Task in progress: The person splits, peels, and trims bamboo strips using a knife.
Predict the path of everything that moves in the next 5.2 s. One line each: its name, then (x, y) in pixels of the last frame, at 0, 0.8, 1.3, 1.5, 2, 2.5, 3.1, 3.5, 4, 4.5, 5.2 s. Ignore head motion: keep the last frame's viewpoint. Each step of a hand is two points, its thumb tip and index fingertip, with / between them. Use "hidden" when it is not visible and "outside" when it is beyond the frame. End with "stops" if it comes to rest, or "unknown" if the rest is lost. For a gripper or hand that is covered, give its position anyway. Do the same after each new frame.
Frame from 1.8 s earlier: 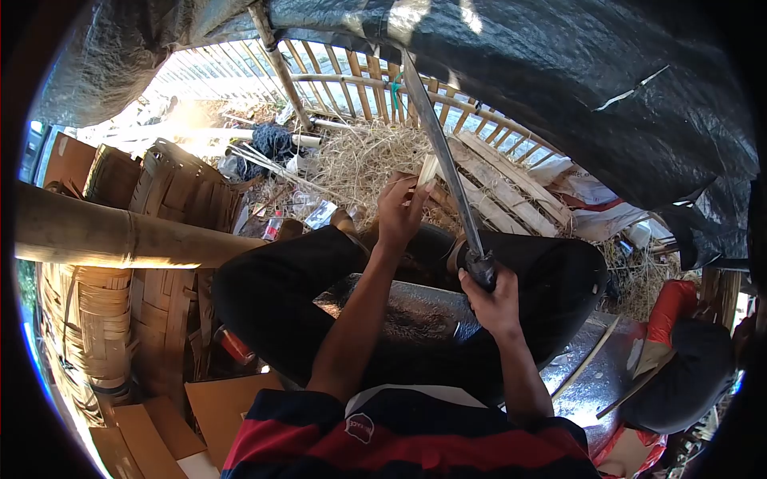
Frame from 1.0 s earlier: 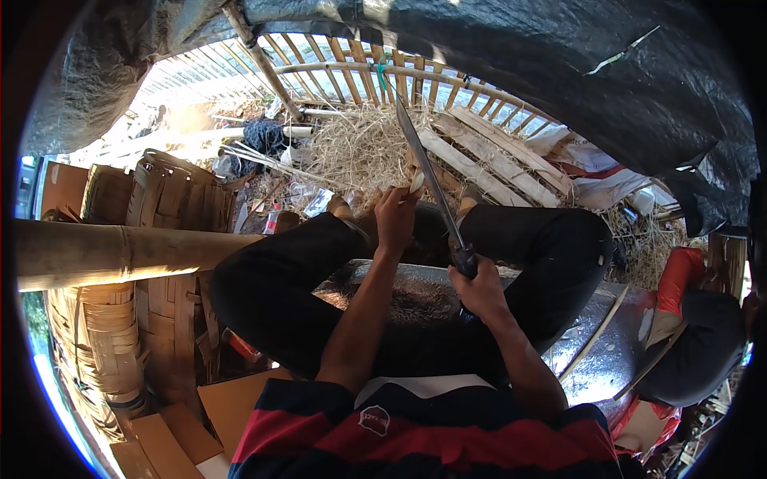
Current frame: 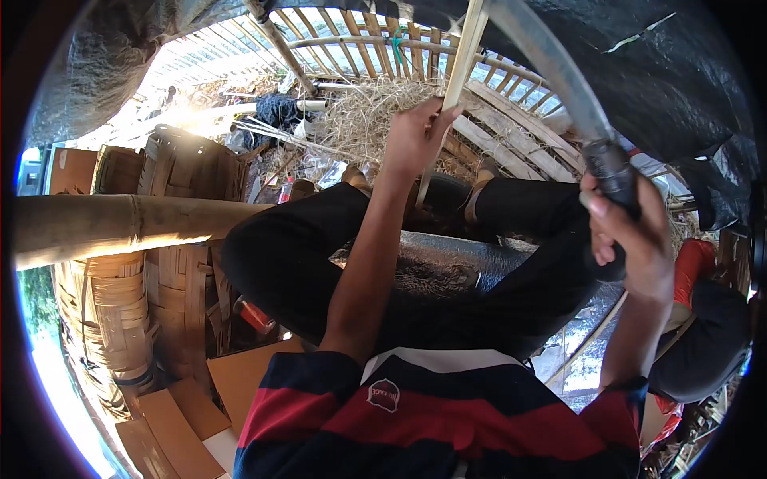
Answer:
machete with black handle: (575, 96) (556, 89) (528, 144) (474, 198) (625, 90) (597, 94) (464, 74) (482, 81) (470, 91) (461, 100) (488, 75)
long pale bamboo strip: (453, 96) (466, 93) (456, 96) (439, 160) (464, 86) (463, 87) (442, 85) (459, 94) (451, 97) (430, 106) (461, 102)
thin pale bamboo strip: hidden hidden hidden hidden hidden hidden (434, 79) (453, 89) (446, 91) (425, 104) (457, 102)
left hand: (458, 111)/(449, 112) (474, 115)/(469, 119) (468, 125)/(458, 119) (449, 159)/(443, 152) (469, 102)/(463, 110) (472, 97)/(465, 114) (456, 136)/(450, 153) (453, 143)/(450, 152) (447, 140)/(445, 152) (440, 137)/(439, 151) (454, 144)/(453, 152)
right hand: (598, 197)/(589, 183) (541, 195)/(550, 183) (524, 195)/(539, 185) (486, 238)/(497, 216) (572, 225)/(585, 203) (548, 215)/(562, 197) (489, 202)/(499, 191) (482, 217)/(492, 211) (462, 192)/(469, 193) (482, 214)/(489, 202) (480, 179)/(488, 178)

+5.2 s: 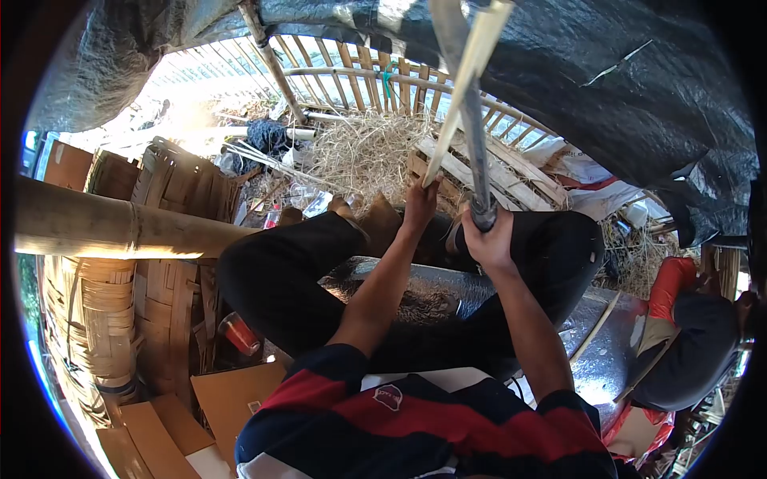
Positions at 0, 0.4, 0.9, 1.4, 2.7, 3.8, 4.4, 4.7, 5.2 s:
machete with black handle: (472, 114) (462, 122) (452, 131) (451, 144) (466, 161) (434, 154) (450, 169) (424, 168) (420, 188)
long pale bamboo strip: (446, 138) (433, 132) (419, 131) (433, 130) (451, 144) (432, 131) (445, 129) (415, 121) (425, 117)
thin pale bamboo strip: (442, 138) (427, 129) (412, 128) (427, 128) (447, 144) (421, 125) (437, 125) (403, 119) (406, 116)
left hand: (438, 178)/(436, 185) (430, 174)/(428, 183) (426, 170)/(424, 185) (434, 172)/(429, 185) (443, 178)/(439, 183) (428, 173)/(427, 180) (432, 180)/(430, 178) (420, 182)/(416, 184) (419, 51)/(423, 30)
right hand: (461, 210)/(469, 209) (476, 217)/(483, 207) (484, 236)/(493, 220) (483, 238)/(486, 235) (500, 262)/(503, 255) (445, 241)/(447, 233) (489, 245)/(493, 245) (454, 237)/(459, 236) (448, 244)/(451, 238)

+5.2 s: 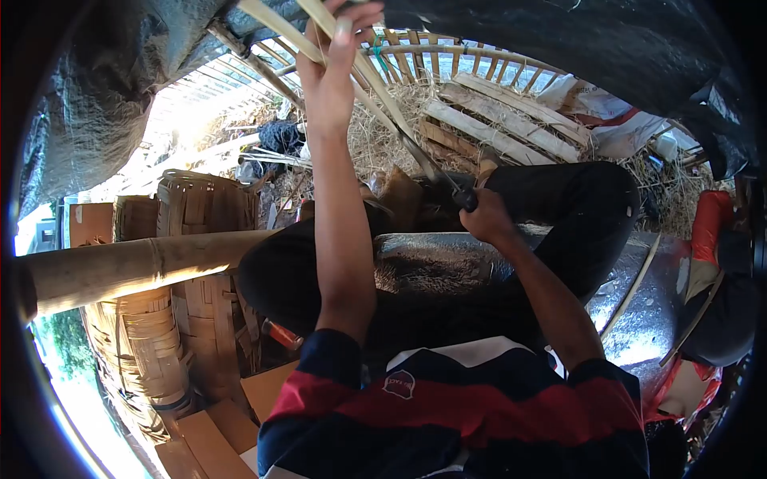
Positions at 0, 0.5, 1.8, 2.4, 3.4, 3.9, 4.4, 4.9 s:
machete with black handle: (422, 156) (424, 151) (440, 149) (436, 164) (426, 158) (425, 173) (462, 163) (506, 94)
long pale bamboo strip: (378, 86) (405, 90) (408, 105) (415, 95) (401, 89) (408, 80) (368, 42) (281, 36)
thin pale bamboo strip: (357, 91) (380, 90) (395, 105) (397, 100) (379, 93) (371, 107) (325, 66) (284, 67)
left hand: (340, 24)/(349, 0) outside (388, 7)/outside (389, 12)/outside (359, 7)/outside (364, 13)/(361, 5) outside outside
right hand: (463, 208)/(466, 201) (457, 205)/(462, 198) (483, 204)/(487, 200) (459, 204)/(462, 194) (470, 193)/(471, 186) (455, 210)/(458, 201) (478, 186)/(482, 180) (557, 110)/(556, 98)

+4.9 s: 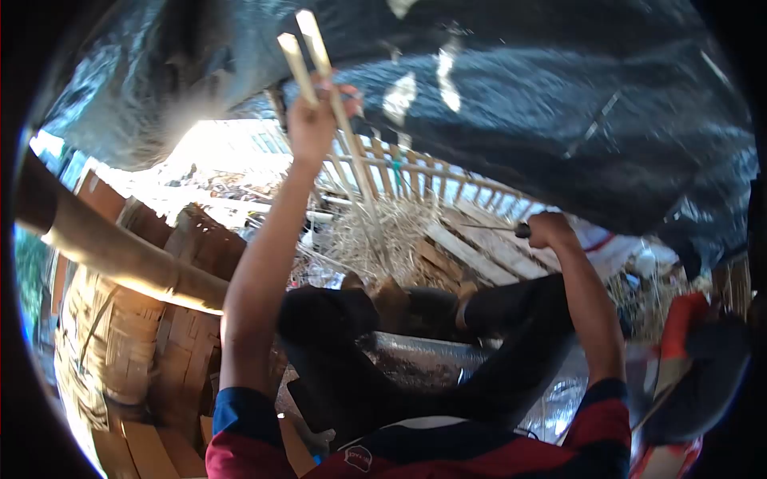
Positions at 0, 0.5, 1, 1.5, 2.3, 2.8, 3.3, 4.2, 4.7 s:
machete with black handle: (497, 228) (457, 231) (457, 245) (464, 227) (494, 199) (531, 110) (572, 134) (450, 103) (398, 138)
long pale bamboo strip: (352, 150) (379, 161) (382, 196) (401, 171) (392, 124) (463, 150) (477, 187) (425, 162) (394, 179)
thin pale bamboo strip: (336, 168) (368, 191) (372, 243) stops
left hand: (328, 81)/(335, 74) (371, 118)/(377, 113) (379, 143)/(378, 139) (391, 125)/(387, 128) (393, 132)/(392, 116) (461, 151)/(466, 149) (482, 189)/(481, 194) (410, 176)/(405, 173) (377, 194)/(376, 188)
right hand: (536, 242)/(537, 232) (497, 245)/(501, 230) (498, 253)/(500, 237) (500, 240)/(502, 224) (520, 225)/(529, 210) (528, 149)/(521, 155) (551, 148)/(544, 145) (512, 184)/(520, 165) (477, 184)/(476, 163)

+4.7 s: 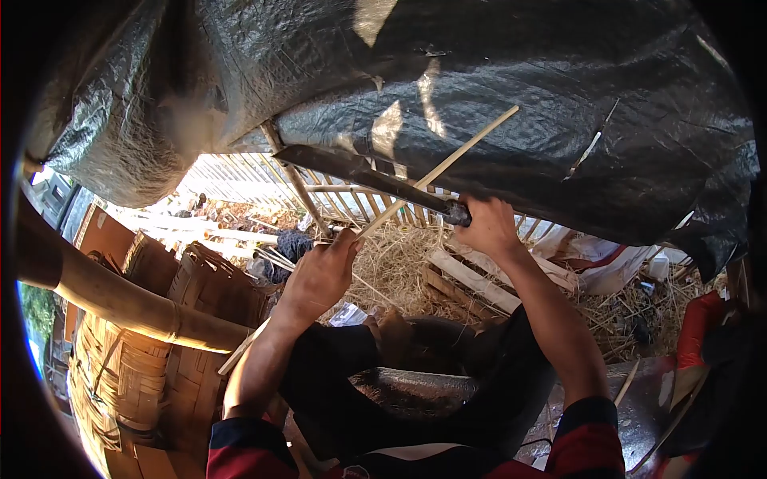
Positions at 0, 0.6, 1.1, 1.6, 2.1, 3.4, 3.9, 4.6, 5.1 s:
machete with black handle: (378, 181) (511, 155) (459, 170) (362, 204) (385, 217) (351, 229) (409, 186) (371, 265) (408, 202)
long pale bamboo strip: (369, 230) (346, 235) (339, 232) (368, 240) (377, 245) (390, 247) (357, 238) (392, 245) (380, 253)
left hand: (353, 247)/(352, 240) (320, 265)/(316, 265) (322, 254)/(318, 255) (348, 263)/(345, 264) (355, 268)/(353, 269) (354, 277)/(350, 304) (323, 285)/(327, 305) (338, 310)/(338, 326) (335, 310)/(330, 334)
right hand: (463, 222)/(462, 199) (524, 199)/(535, 199) (478, 209)/(481, 200) (450, 233)/(448, 219) (469, 234)/(462, 211) (450, 236)/(444, 211) (496, 213)/(498, 190) (468, 251)/(458, 232) (499, 221)/(499, 201)

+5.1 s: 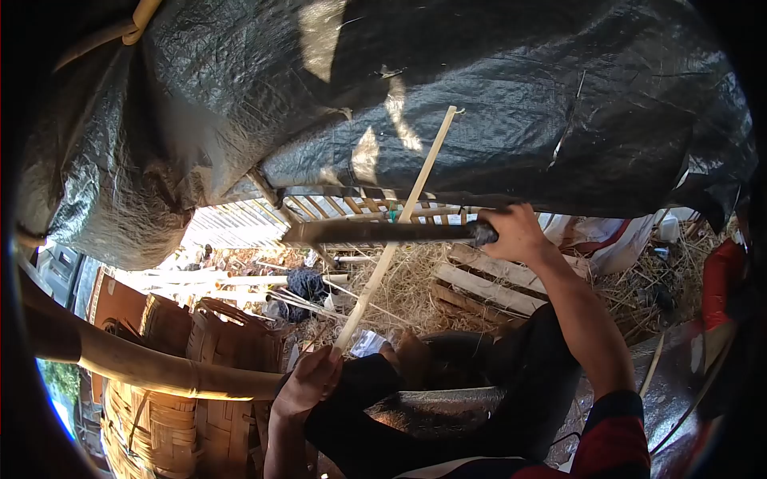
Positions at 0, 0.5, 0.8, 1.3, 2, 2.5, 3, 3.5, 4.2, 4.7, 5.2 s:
machete with black handle: (389, 232) (411, 176) (491, 134) (436, 122) (332, 269) (359, 263) (414, 209) (405, 203) (382, 278) (384, 290) (393, 275)
long pale bamboo strip: (368, 290) (359, 291) (360, 290) (303, 287) (363, 279) (375, 290) (364, 310) (371, 309) (378, 305) (389, 305) (389, 303)
left hand: (333, 351)/(333, 373) (326, 354)/(325, 375) (329, 365)/(329, 382) (310, 342)/(316, 346) (362, 340)/(350, 315) (369, 344)/(360, 322) (358, 357)/(350, 335) (363, 362)/(356, 340) (365, 366)/(362, 347) (370, 366)/(368, 343) (373, 367)/(369, 345)
right hand: (485, 232)/(482, 211) (488, 220)/(489, 202) (515, 195)/(519, 187) (482, 206)/(486, 196) (435, 268)/(426, 240) (452, 248)/(439, 226) (497, 231)/(494, 206) (481, 227)/(480, 212) (468, 253)/(463, 241) (470, 265)/(460, 249) (475, 252)/(469, 236)

